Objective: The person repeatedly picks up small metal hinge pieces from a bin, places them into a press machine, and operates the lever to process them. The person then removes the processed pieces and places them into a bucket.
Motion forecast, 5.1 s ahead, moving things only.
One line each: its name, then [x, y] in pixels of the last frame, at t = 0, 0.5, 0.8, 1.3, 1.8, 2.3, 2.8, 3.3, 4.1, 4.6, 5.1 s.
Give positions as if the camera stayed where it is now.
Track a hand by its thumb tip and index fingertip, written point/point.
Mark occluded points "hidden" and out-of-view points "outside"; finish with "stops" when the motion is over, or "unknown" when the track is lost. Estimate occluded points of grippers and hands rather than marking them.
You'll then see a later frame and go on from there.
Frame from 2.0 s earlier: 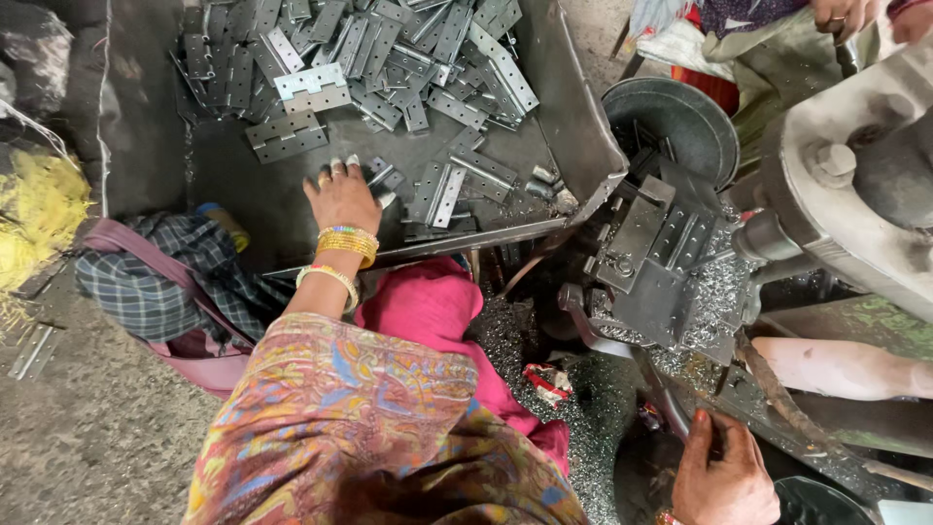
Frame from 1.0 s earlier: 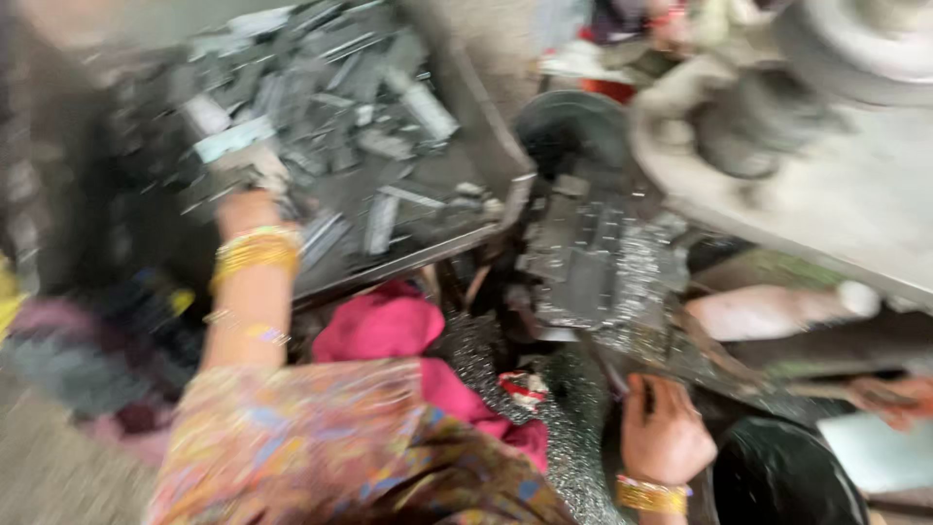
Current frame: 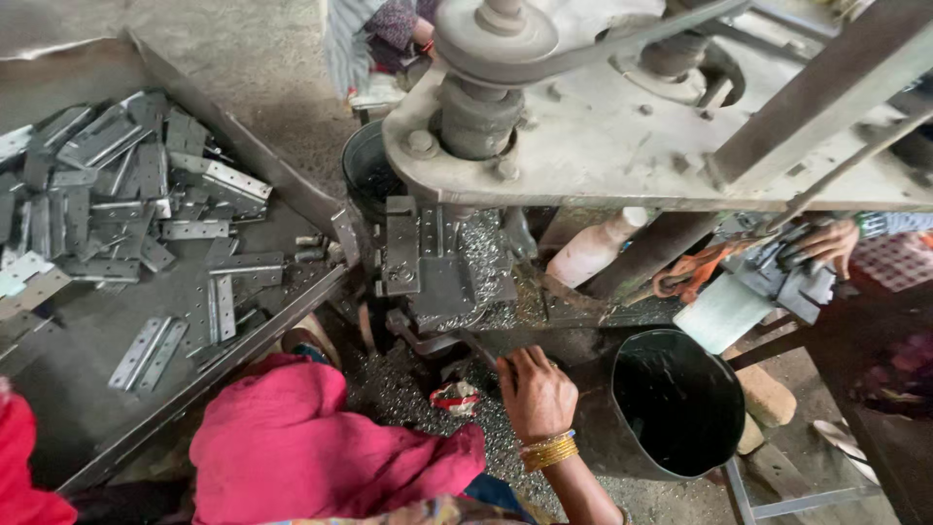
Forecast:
bent metal press lever: [478, 350] [483, 339] [484, 343] [486, 338] [481, 336] [468, 334] [488, 361] [481, 368] [481, 370] [476, 350] [473, 353]
steel hinge with holes: [149, 356] [149, 356] [180, 316] [157, 315] [174, 311] [418, 257] [426, 244] [424, 219] [424, 224] [437, 273] [433, 270]
steel hinge with holes: [437, 230] [437, 230] [437, 230] [437, 230] [437, 230] [437, 230] [436, 208] hidden hidden hidden hidden
left hand: [265, 356]/[239, 333] [184, 346]/[157, 331] [207, 332]/[172, 305] [186, 339]/[152, 299] [179, 328]/[157, 302] [440, 282]/[436, 279] [444, 282]/[435, 279] [440, 286]/[435, 272] [434, 268]/[433, 247] [434, 317]/[438, 294] [453, 292]/[446, 293]
right hand: [500, 359]/[512, 365] [508, 340]/[519, 347] [509, 341]/[520, 346] [516, 334]/[531, 346] [505, 330]/[521, 336] [488, 342]/[506, 342] [493, 387]/[511, 369] [487, 394]/[507, 380] [493, 392]/[515, 384] [496, 350]/[507, 342] [485, 362]/[507, 347]

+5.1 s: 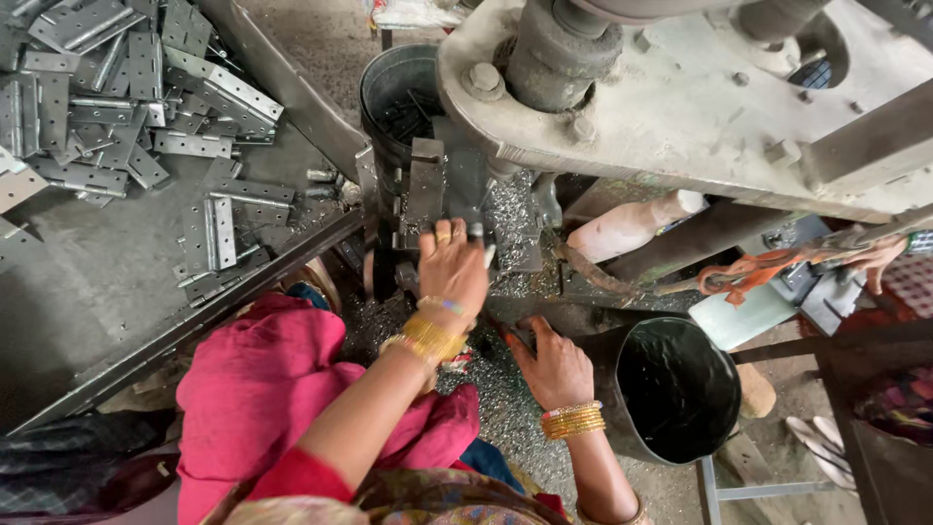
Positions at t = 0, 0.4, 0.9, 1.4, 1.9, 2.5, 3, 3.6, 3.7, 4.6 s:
bent metal press lever: [496, 325] [496, 323] [495, 352] [492, 353] [496, 346] [493, 316] [491, 314] hidden hidden [496, 347]
steel hinge with holes: [472, 236] [460, 220] [451, 209] [456, 189] [453, 177] [482, 186] [482, 186] [482, 186] [482, 186] [470, 168]
steel hinge with holes: [211, 233] [211, 233] [211, 233] [211, 233] [211, 233] hidden hidden [510, 311] [513, 315] [466, 225]
left hand: [480, 257]/[471, 257] [461, 246]/[451, 233] [456, 241]/[448, 218] [456, 228]/[451, 209] [450, 229]/[446, 210] [195, 244]/[164, 237] unknown
right hand: [509, 337]/[533, 322] [507, 348]/[532, 337] [496, 368]/[512, 356] [491, 371]/[511, 372] [490, 382]/[508, 383] [506, 323]/[518, 326] [497, 320]/[511, 315] [522, 328]/[532, 308] [524, 324]/[536, 304] [498, 370]/[517, 365]

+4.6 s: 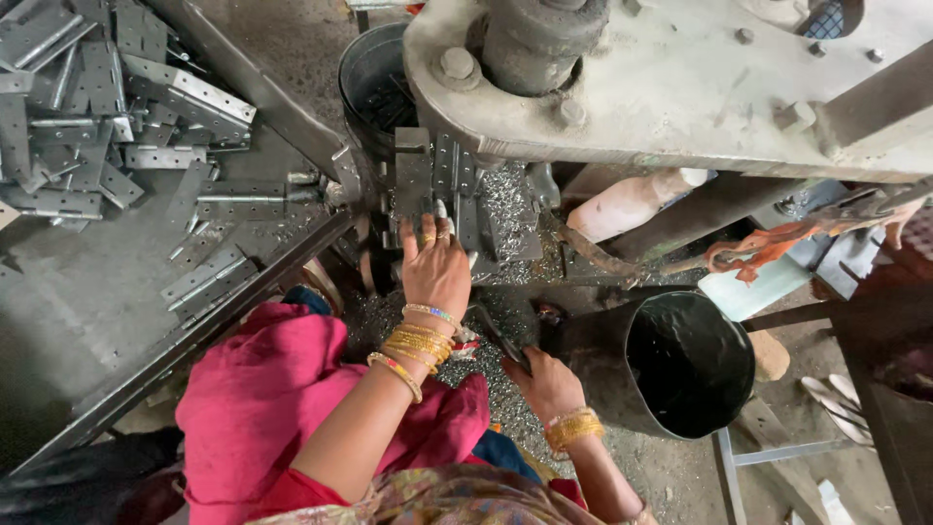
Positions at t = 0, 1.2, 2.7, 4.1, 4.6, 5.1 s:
bent metal press lever: [499, 338] [507, 351] [497, 316] [499, 327] [498, 326] [512, 328]
steel hinge with holes: [456, 219] [452, 184] [473, 245] [460, 199] [447, 176] [452, 175]
left hand: [466, 252]/[451, 237] [455, 228]/[448, 212] [464, 277]/[447, 255] [453, 232]/[449, 211] [454, 221]/[448, 203] [467, 217]/[460, 200]
right hand: [503, 362]/[522, 355] [505, 364]/[530, 364] [517, 312]/[529, 310] [509, 359]/[534, 352] [510, 358]/[536, 351] [525, 349]/[546, 342]

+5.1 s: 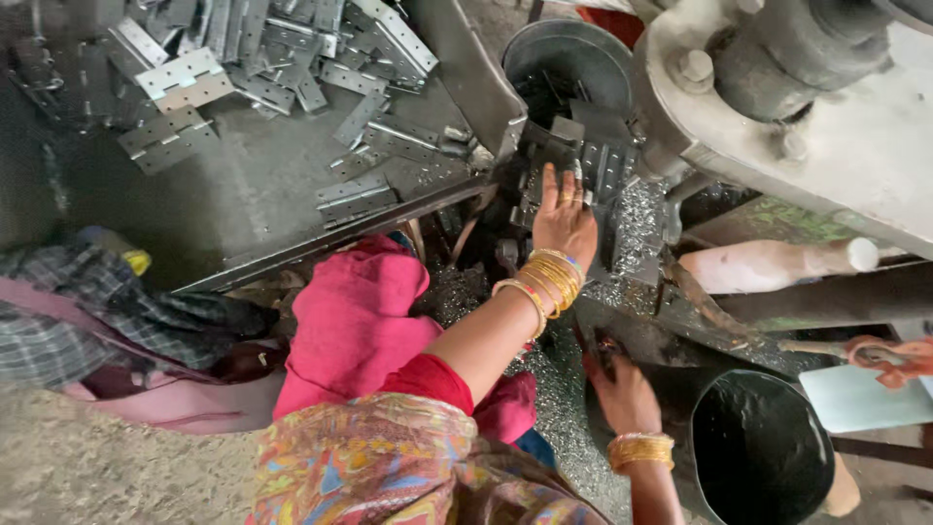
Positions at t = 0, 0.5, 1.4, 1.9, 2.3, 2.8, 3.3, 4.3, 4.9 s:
bent metal press lever: [580, 338] [572, 328] [594, 346] [600, 321] [584, 310] [575, 315] [563, 331] [566, 340] [575, 335]
steel hinge with holes: [602, 172] [598, 172] [599, 173] [599, 173] [599, 173] [603, 144] hidden hidden hidden
steel hinge with holes: [402, 139] [402, 139] [402, 139] [413, 147] [546, 219] [574, 204] [581, 192] [588, 173] [575, 216]
left hand: [583, 218]/[578, 200] [561, 213]/[556, 195] [476, 180]/[463, 169] [395, 142]/[398, 122] [513, 226]/[517, 210] [576, 243]/[554, 228] [569, 226]/[561, 205] [562, 223]/[565, 204] [561, 238]/[563, 209]
right hand: [590, 363]/[608, 363] [574, 353]/[595, 357] [613, 350]/[627, 339] [629, 319]/[643, 316] [609, 311]/[622, 314] [580, 340]/[600, 339] [578, 343]/[594, 356] [567, 357]/[580, 368] [601, 340]/[615, 329]

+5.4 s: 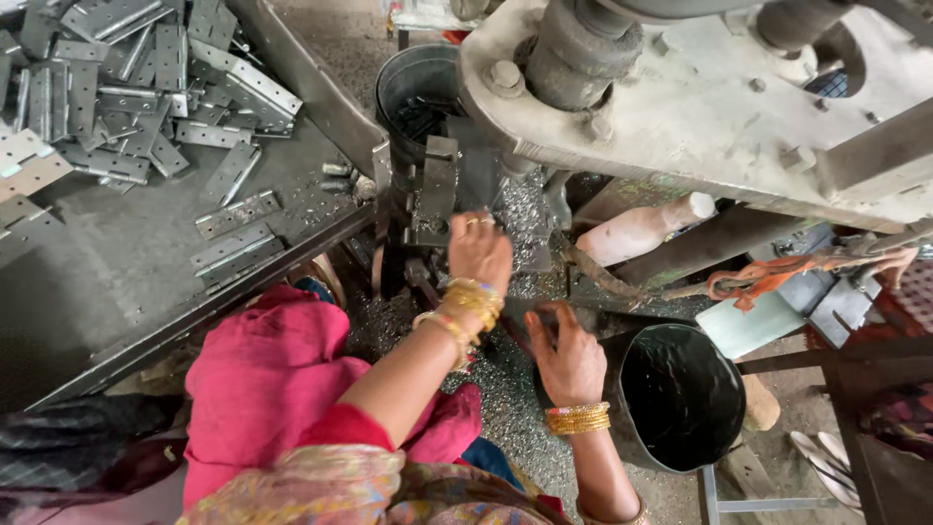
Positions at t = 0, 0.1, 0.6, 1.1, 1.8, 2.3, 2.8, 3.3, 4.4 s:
bent metal press lever: [513, 330] [509, 328] [504, 355] [492, 349] [499, 340] [498, 336] [497, 343] [504, 347] [513, 329]
steel hinge with holes: [481, 226] [481, 225] [471, 228] [468, 228] [474, 214] [478, 199] [473, 193] [477, 182] [477, 182]
steel hinge with holes: [233, 174] [233, 174] [233, 174] [233, 174] [233, 174] [233, 174] [233, 174] [233, 174] [393, 207]
left hand: [499, 247]/[492, 249] [489, 250]/[480, 251] [481, 250]/[459, 239] [479, 263]/[459, 244] [467, 244]/[461, 224] [469, 242]/[461, 230] [464, 235]/[460, 216] [446, 219]/[443, 208] [383, 229]/[392, 214]
right hand: [528, 315]/[544, 312] [523, 318]/[541, 317] [505, 360]/[526, 366] [510, 363]/[522, 380] [522, 350]/[531, 378] [512, 357]/[526, 370] [517, 361]/[533, 380] [528, 363]/[531, 364] [542, 321]/[544, 320]

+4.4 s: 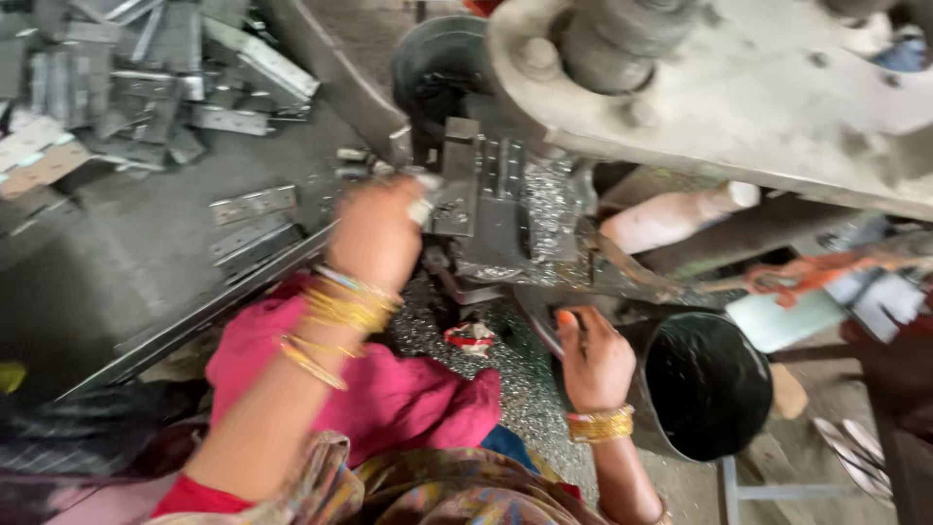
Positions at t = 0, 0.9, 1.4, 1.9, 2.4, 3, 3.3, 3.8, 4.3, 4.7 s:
bent metal press lever: [536, 324] [523, 334] [521, 309] [530, 327] [518, 339] [540, 315] [544, 317] [525, 340] [518, 323] [513, 337]
steel hinge with holes: [420, 197] [500, 205] [496, 174] [505, 172] [506, 163] [512, 250] [507, 223] [501, 209] stops
left hand: [406, 217]/[415, 202] [505, 239]/[489, 222] [494, 228]/[486, 214] [493, 213]/[486, 207] [497, 202]/[493, 190] [516, 255]/[522, 237] [515, 237]/[500, 241] [506, 241]/[487, 231] [494, 247]/[480, 233] [495, 250]/[481, 236]
right hand: [567, 317]/[568, 316] [540, 345]/[551, 357] [541, 341]/[557, 351] [547, 345]/[549, 339] [540, 344]/[543, 369] [570, 290]/[571, 292] [572, 292]/[572, 298] [540, 338]/[556, 352] [536, 347]/[551, 356] [528, 351]/[540, 371]

